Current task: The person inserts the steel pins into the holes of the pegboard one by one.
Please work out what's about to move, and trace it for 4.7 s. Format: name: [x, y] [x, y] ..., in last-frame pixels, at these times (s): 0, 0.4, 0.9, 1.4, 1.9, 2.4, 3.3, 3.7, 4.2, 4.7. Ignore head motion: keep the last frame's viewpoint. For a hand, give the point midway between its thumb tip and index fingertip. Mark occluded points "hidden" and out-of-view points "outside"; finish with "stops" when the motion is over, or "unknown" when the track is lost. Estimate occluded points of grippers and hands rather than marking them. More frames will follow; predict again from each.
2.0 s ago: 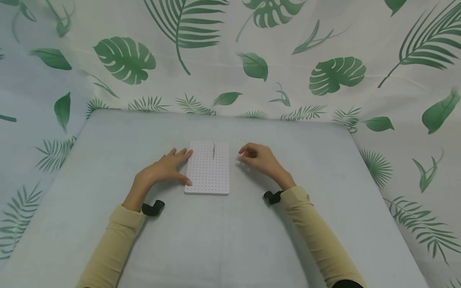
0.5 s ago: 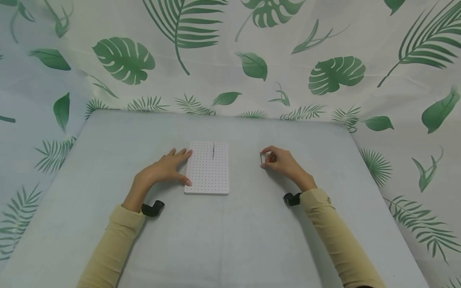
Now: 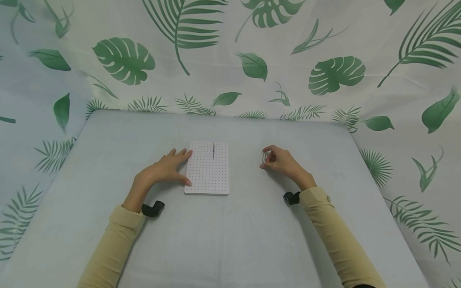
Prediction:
thin steel pin: [263, 158] [264, 158] [264, 158] [264, 158] [264, 157] [266, 153] [257, 152] [249, 151] [237, 151] [227, 151]
right hand: [270, 159] [271, 159] [271, 159] [271, 160] [273, 158] [271, 156] [258, 152] [251, 153] [241, 152] [233, 153]

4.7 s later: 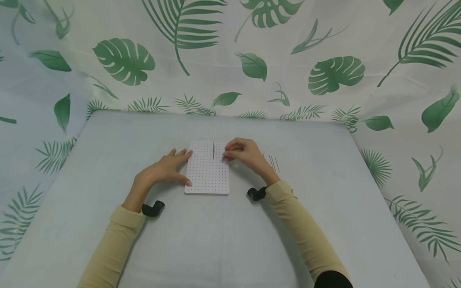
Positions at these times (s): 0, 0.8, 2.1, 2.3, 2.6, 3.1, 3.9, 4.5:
thin steel pin: [227, 151] [215, 154] [214, 156] stops
right hand: [233, 153] [225, 154] [226, 159] [229, 158] [236, 159] [248, 157] [261, 157] [265, 158]

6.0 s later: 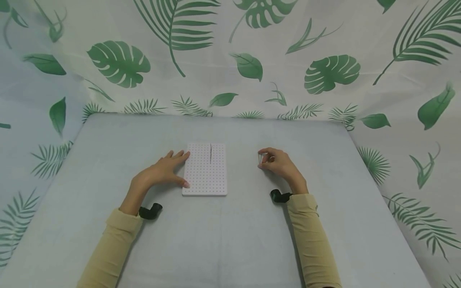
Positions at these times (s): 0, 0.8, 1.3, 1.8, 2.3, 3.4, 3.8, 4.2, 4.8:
thin steel pin: [258, 159] [260, 155] [259, 152] [248, 149] [237, 146] [216, 147] stops
right hand: [267, 160] [267, 157] [262, 153] [252, 151] [242, 147] [226, 146] stops

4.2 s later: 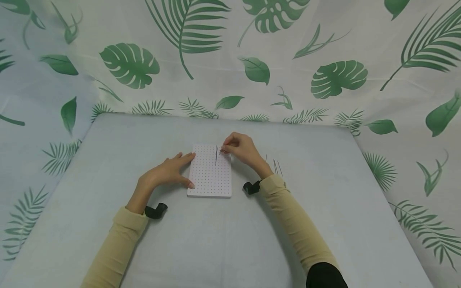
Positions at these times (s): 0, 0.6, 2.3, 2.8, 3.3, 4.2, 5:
right hand: [231, 148] [229, 150] [266, 155] [274, 158] [274, 159] [275, 158] [269, 154]

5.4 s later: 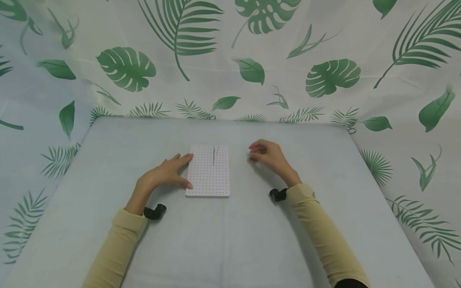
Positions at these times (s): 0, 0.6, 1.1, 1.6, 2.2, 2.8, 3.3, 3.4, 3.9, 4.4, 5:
thin steel pin: [254, 150] [241, 151] [233, 150] [226, 149] [219, 153] stops
right hand: [257, 152] [246, 152] [239, 151] [232, 150] [228, 152] [227, 153] [226, 153] [227, 153] [235, 154] [249, 155] [262, 155]

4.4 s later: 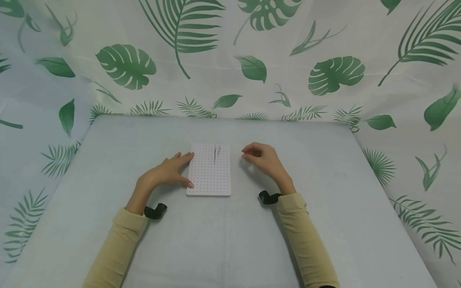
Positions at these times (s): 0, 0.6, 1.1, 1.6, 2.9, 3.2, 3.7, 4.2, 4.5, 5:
thin steel pin: [274, 165] [274, 165] [274, 165] [274, 165] [275, 162] [277, 159] [274, 155] [267, 154] [260, 154] [250, 154]
right hand: [250, 155] [264, 154] [275, 157] [283, 160] [282, 161] [284, 159] [279, 156] [269, 155] [263, 155] [254, 153]

